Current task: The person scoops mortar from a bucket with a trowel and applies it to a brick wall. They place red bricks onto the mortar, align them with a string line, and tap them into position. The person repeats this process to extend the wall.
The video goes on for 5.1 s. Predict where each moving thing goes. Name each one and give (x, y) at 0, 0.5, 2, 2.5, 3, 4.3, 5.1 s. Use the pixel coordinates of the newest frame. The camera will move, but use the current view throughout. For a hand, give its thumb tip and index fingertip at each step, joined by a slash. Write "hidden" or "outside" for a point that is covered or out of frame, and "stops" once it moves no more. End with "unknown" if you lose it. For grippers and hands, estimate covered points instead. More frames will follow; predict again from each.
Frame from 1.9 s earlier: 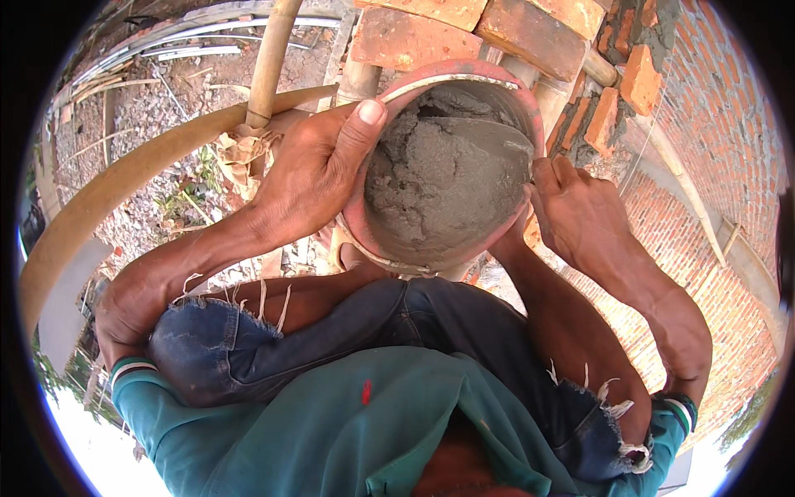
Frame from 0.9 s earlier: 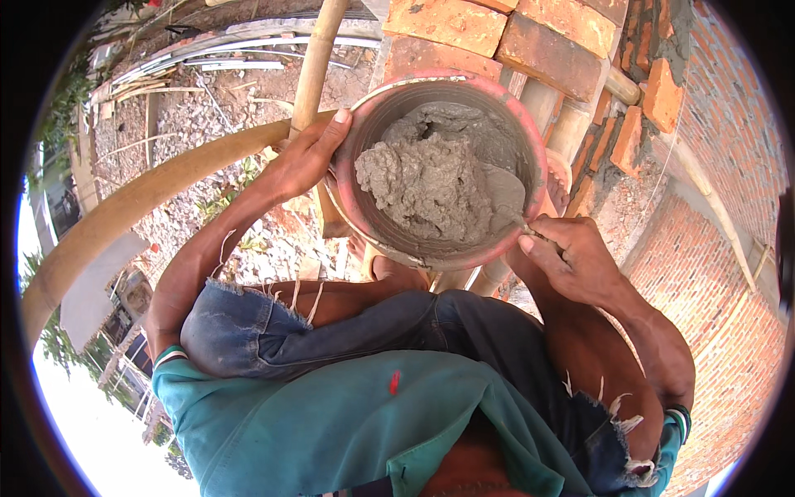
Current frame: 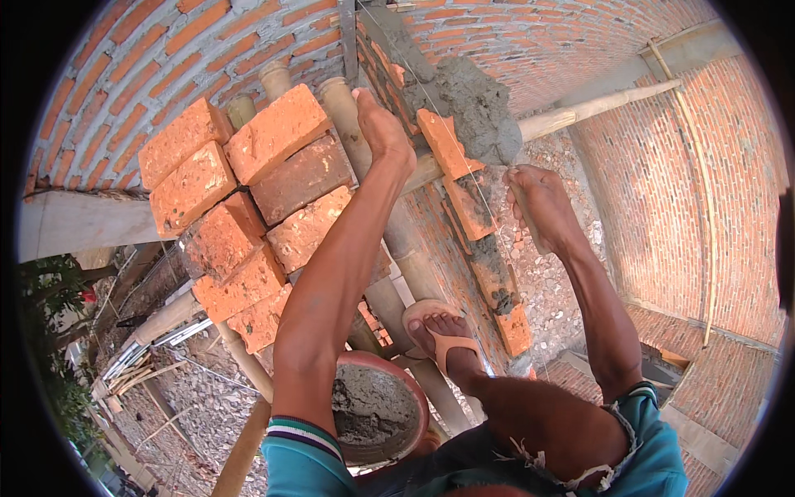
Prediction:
steel trowel with wooden handle: (494, 137) (481, 125) (365, 315) (352, 408) (399, 379) (440, 174) (391, 401)
left hand: (357, 86)/(368, 88) (390, 75)/(392, 75) unknown
right hand: (512, 170)/(505, 191) (485, 175)/(488, 179) (448, 300)/(441, 271) (395, 392)/(395, 379) (468, 358)/(457, 347) (532, 194)/(526, 185) (284, 162)/(240, 126)

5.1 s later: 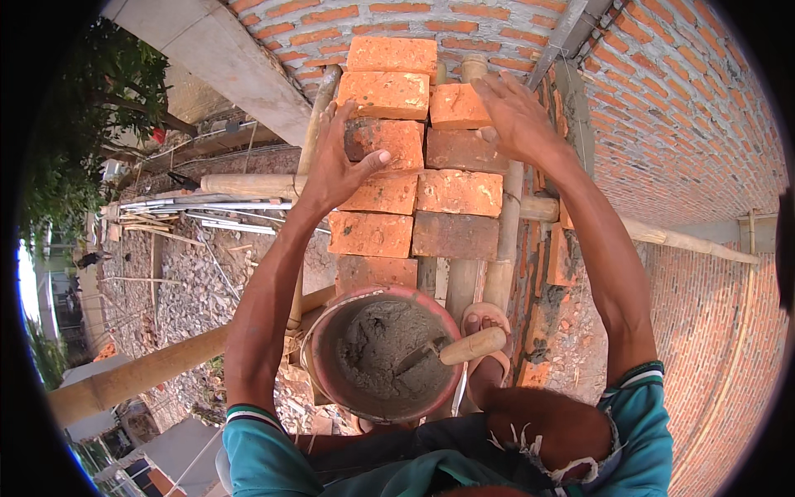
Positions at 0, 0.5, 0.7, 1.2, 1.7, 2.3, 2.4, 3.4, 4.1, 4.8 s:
red clay brick: (470, 106) (569, 74) (589, 83) (574, 86) (571, 83) (569, 81) (570, 79) stops
red clay brick: (391, 56) (391, 56) (391, 56) (391, 56) (391, 56) (391, 56) (391, 56) (391, 56) (381, 62) (589, 146)
left hand: (389, 153)/(350, 103) (410, 108)/(377, 66) (408, 110)/(378, 69) (406, 108)/(372, 70) (404, 106)/(369, 68) (398, 103)/(365, 69) (399, 102)/(365, 68) (329, 119)/(298, 110) (344, 142)/(334, 134) (348, 143)/(340, 130)
right hand: (474, 129)/(464, 81) (552, 74)/(575, 51) (572, 65)/(594, 62) (554, 70)/(579, 66) (556, 68)/(580, 65) (567, 93)/(581, 85) (567, 92)/(581, 84) (620, 80)/(625, 75) (365, 76)/(360, 44) (581, 131)/(597, 124)

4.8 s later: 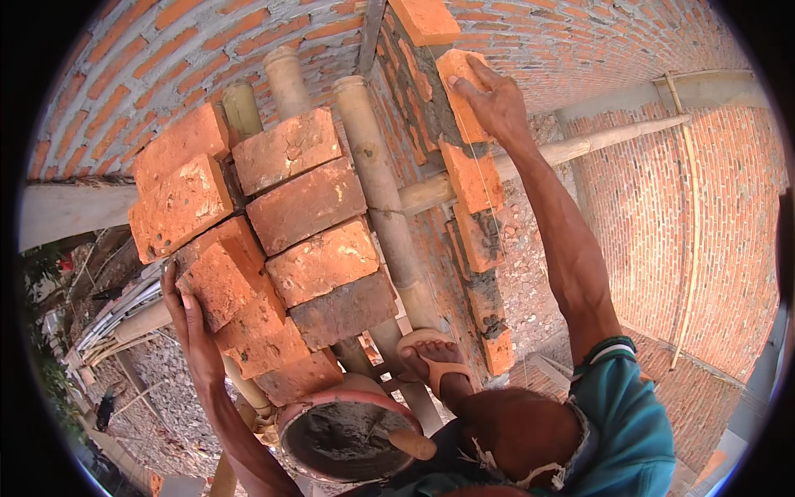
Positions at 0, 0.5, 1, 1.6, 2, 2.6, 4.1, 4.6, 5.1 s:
steel trowel with wooden handle: (395, 439) (395, 439) (395, 439) (383, 449) (407, 386) (452, 248) (454, 77) (484, 132) (497, 47)
red clay brick: (468, 96) (453, 86) (448, 86) (461, 88) stops
left hand: (181, 293)/(171, 262) (179, 291)/(168, 262) (178, 289)/(165, 261) (139, 319)/(113, 300) (121, 380)/(93, 341) (243, 70)/(230, 64) (454, 91)/(406, 30) (454, 108)/(422, 27) (446, 101)/(414, 25)
right hand: (451, 82)/(470, 60) (434, 78)/(451, 56) (451, 78)/(453, 59) (388, 466)/(374, 424) (396, 462)/(386, 449) (546, 315)/(538, 265) (474, 126)/(470, 116) (519, 173)/(506, 164) (496, 98)/(498, 93)

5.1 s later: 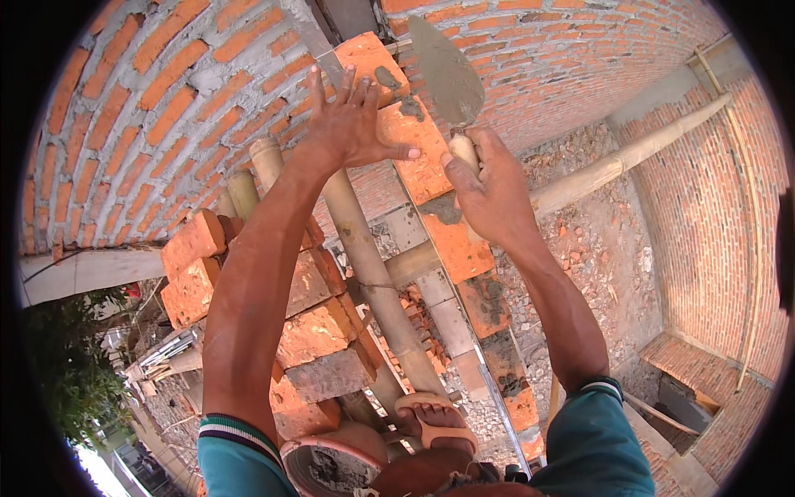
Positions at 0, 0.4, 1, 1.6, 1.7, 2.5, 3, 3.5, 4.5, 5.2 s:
steel trowel with wooden handle: (452, 87) (416, 97) (472, 82) (526, 138) (532, 206) (518, 192) (511, 126) (465, 67) (447, 126) (372, 196)
left hand: (414, 163)/(373, 85) (414, 164)/(372, 82) (327, 99)/(359, 114) (313, 117)/(346, 125) (331, 147)/(365, 155) (342, 152)/(373, 153) (327, 104)/(372, 104) (332, 97)/(372, 100) (320, 88)/(348, 91) (140, 204)/(170, 162)
right hand: (449, 156)/(460, 144) (470, 105)/(444, 115) (532, 118)/(526, 95) (568, 180)/(570, 162) (576, 229)/(575, 212) (561, 203)/(556, 187) (564, 142)/(556, 122) (519, 93)/(520, 83) (489, 124)/(530, 138) (370, 259)/(374, 251)

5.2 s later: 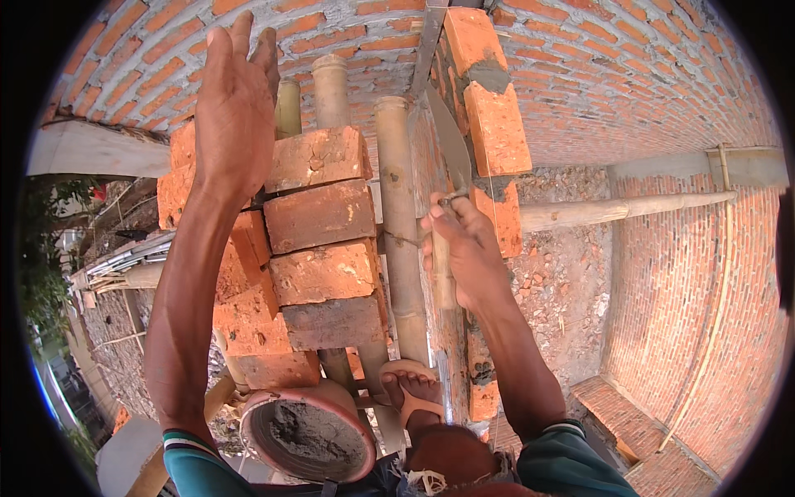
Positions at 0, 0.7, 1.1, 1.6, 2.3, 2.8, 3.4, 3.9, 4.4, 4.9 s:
steel trowel with wooden handle: (453, 152) (437, 155) (472, 221) (470, 227) (470, 205) (487, 291) (357, 432) (387, 422) (363, 469) (483, 478)
pink mortar bucket: (307, 434) (307, 434) (307, 434) (307, 434) (307, 434) (307, 434) (333, 431) (352, 455) (342, 424) (300, 397)
right hand: (433, 209)/(430, 204) (426, 181)/(423, 184) (440, 269)/(438, 271) (440, 261)/(439, 264) (448, 243)/(444, 252) (455, 321)/(453, 322) (392, 456)/(397, 450) (404, 453)/(414, 445) (383, 483)/(391, 489) outside

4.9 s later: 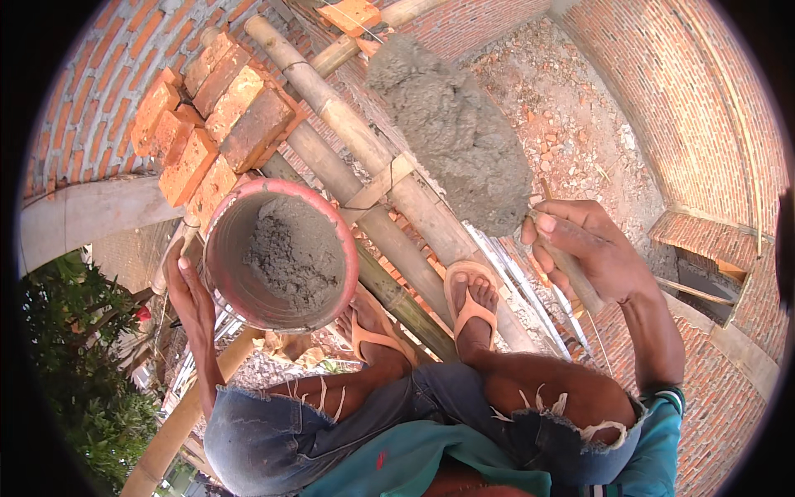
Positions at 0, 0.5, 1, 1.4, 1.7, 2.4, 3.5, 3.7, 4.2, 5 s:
steel trowel with wooden handle: (482, 174) (492, 126) (458, 132) (471, 126) (474, 133) (495, 132) (372, 274) (348, 263) (430, 218) (501, 170)
pink mortar bucket: (282, 255) (281, 255) (281, 255) (281, 255) (281, 255) (281, 255) (332, 233) (309, 226) (266, 259) (274, 254)
left hand: (181, 251)/(182, 235) (389, 100)/(386, 107) (409, 100)/(402, 95) (411, 105)/(409, 102) (415, 106)/(406, 105) (174, 224)/(146, 211) (243, 250)/(273, 258) (207, 257)/(229, 242) (209, 301)/(219, 288) (451, 157)/(438, 163)
right hand: (538, 212)/(534, 249) (510, 154)/(511, 170) (476, 187)/(485, 168) (503, 144)/(508, 165) (495, 150)/(513, 171) (583, 177)/(581, 155) (404, 271)/(434, 276) (387, 268)/(424, 275) (514, 242)/(505, 260) (518, 210)/(526, 200)

